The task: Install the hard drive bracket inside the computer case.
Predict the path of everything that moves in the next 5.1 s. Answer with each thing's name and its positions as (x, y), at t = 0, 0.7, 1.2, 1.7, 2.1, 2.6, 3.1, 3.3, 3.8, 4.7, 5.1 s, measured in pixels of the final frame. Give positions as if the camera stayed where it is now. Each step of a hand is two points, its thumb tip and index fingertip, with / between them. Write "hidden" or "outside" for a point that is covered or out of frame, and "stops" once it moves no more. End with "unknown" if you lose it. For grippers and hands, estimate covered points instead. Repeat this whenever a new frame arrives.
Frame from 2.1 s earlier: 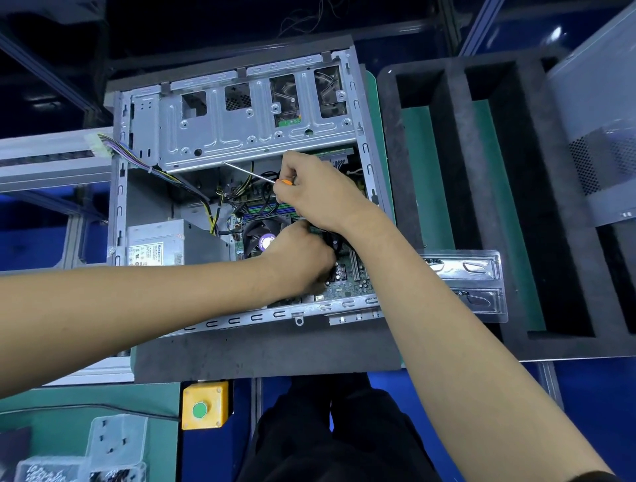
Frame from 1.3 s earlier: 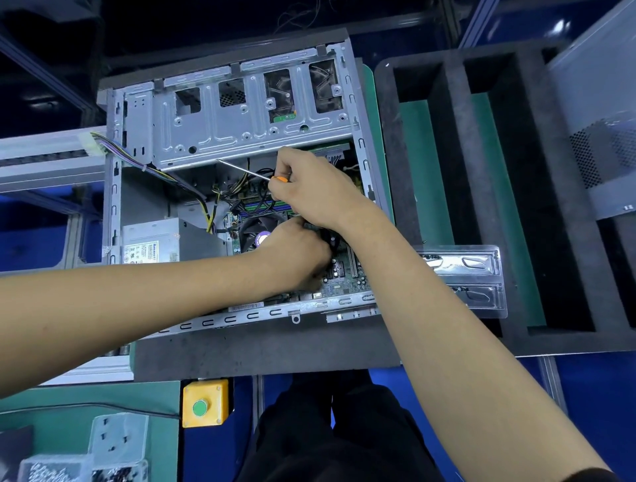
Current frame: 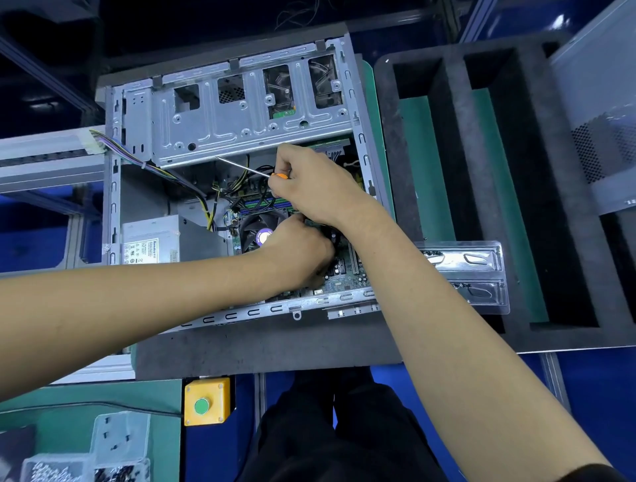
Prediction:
left hand: (316, 261)/(313, 255) (319, 264)/(315, 253) (320, 274)/(314, 259) (318, 271)/(315, 258) (322, 272)/(315, 262) (318, 279)/(300, 274) (320, 283)/(308, 276) (315, 273)/(304, 269) (301, 252)/(302, 265) (296, 263)/(297, 266) unknown

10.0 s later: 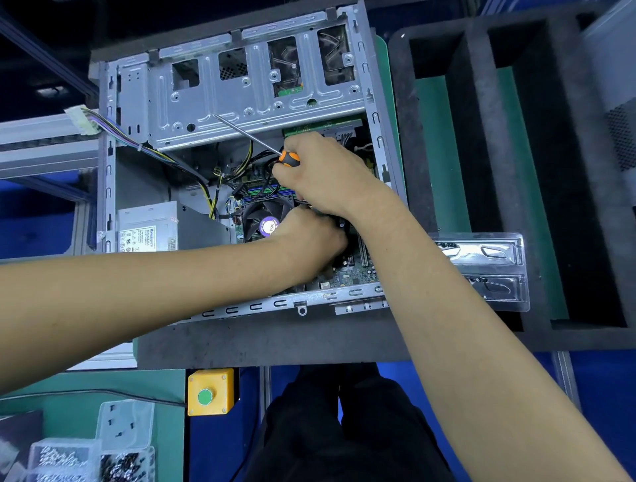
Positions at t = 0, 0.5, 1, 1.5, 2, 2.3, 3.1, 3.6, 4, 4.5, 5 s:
orange and black screwdriver: (286, 157) (287, 156) (287, 157) (286, 156) (293, 146) (286, 170) (282, 179) (288, 141) (288, 141) (285, 147) (283, 156)
left hand: (317, 233)/(331, 225) (317, 234)/(328, 234) (322, 260)/(322, 245) (314, 240)/(321, 247) (309, 253)/(306, 245) (282, 225)/(270, 219) (287, 220)/(281, 225) (311, 248)/(301, 243) (328, 262)/(320, 252) (323, 255)/(317, 245) (324, 250)/(329, 231)
right hand: (278, 165)/(298, 172) (279, 165)/(299, 172) (278, 166)/(299, 172) (278, 166)/(297, 171) (283, 155)/(290, 171) (280, 188)/(284, 206) (280, 201)/(284, 209) (285, 158)/(294, 171) (283, 153)/(301, 164) (279, 157)/(296, 164) (275, 165)/(296, 167)

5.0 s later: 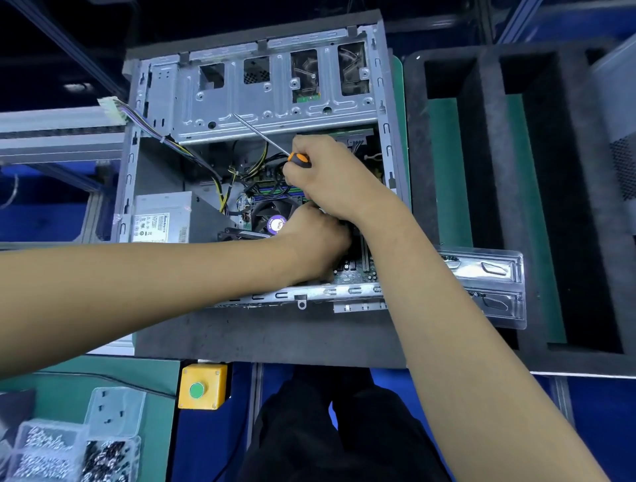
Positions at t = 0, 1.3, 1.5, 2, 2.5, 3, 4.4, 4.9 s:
orange and black screwdriver: (296, 158) (277, 222) (283, 246) (281, 237) (282, 244) (290, 231) (295, 220) (284, 233)
black case fan with cable: hidden (242, 275) (244, 281) (243, 298) (245, 308) (253, 296) (256, 289) (247, 301)
left hand: (328, 253)/(334, 236) (264, 265)/(236, 258) (268, 269)/(231, 271) (230, 353)/(245, 323) (261, 332)/(293, 323) (269, 324)/(291, 319) (258, 321)/(270, 315) (247, 332)/(238, 326)
right hand: (288, 166)/(307, 169) (268, 256)/(282, 245) (276, 277)/(292, 259) (280, 270)/(289, 261) (290, 282)/(290, 260) (282, 258)/(291, 254) (282, 235)/(295, 253) (267, 247)/(286, 255)

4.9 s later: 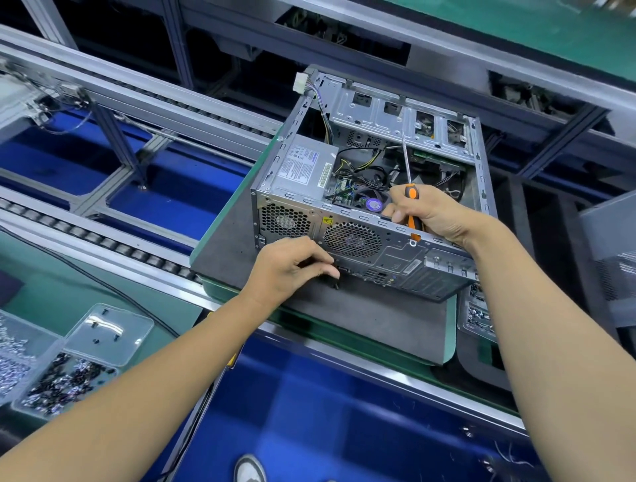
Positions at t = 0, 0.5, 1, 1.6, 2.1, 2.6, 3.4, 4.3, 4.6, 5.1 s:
small black screw: (335, 265) (336, 246) (375, 243) (387, 239) (389, 238) (392, 237) (390, 237) (392, 237) (391, 236) (402, 238)
left hand: (335, 267)/(329, 259) (334, 251)/(332, 243) (374, 249)/(370, 244) (382, 243)/(384, 241) (386, 243)/(384, 241) (388, 239)/(390, 237) (388, 239)/(386, 240) (387, 240)/(384, 239) (388, 238)/(383, 235) (397, 238)/(397, 237)
right hand: (386, 202)/(405, 209) (386, 219)/(410, 210) (385, 220)/(408, 209) (386, 217)/(410, 207) (384, 218)/(410, 207) (385, 219)/(410, 206) (384, 213)/(409, 207) stops

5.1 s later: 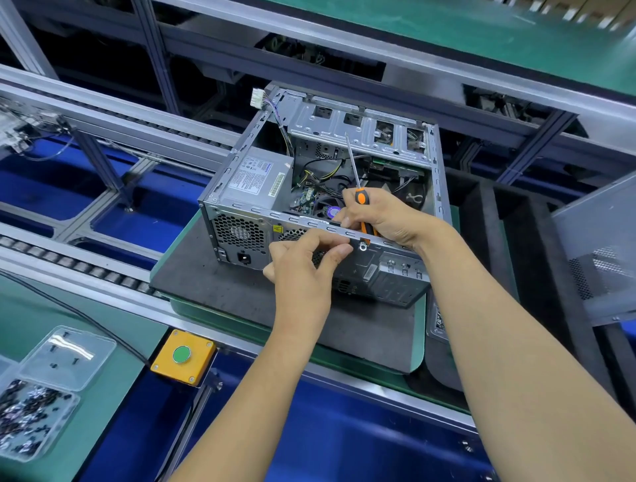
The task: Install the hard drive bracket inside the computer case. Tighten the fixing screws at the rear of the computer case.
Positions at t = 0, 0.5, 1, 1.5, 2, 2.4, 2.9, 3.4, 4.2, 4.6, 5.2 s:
orange and black screwdriver: (362, 196) (361, 196) (361, 198) (361, 198) (363, 197) (377, 183) (378, 220) (338, 310) (341, 302) stops
left hand: (346, 243)/(346, 242) (318, 132)/(318, 120) (346, 131)/(349, 135) (345, 140)/(353, 142) (342, 215)/(326, 219) (333, 216)/(312, 225) (334, 218)/(318, 227) (341, 220)/(324, 231) (343, 225)/(338, 230) (339, 246)/(343, 226) (339, 243)/(347, 228)
right hand: (341, 215)/(360, 214) (343, 218)/(361, 216) (341, 215)/(358, 215) (340, 219)/(359, 215) (343, 224)/(361, 216) (361, 188)/(356, 213) (369, 245)/(370, 248) (330, 330)/(332, 340) (331, 317)/(337, 328) stops

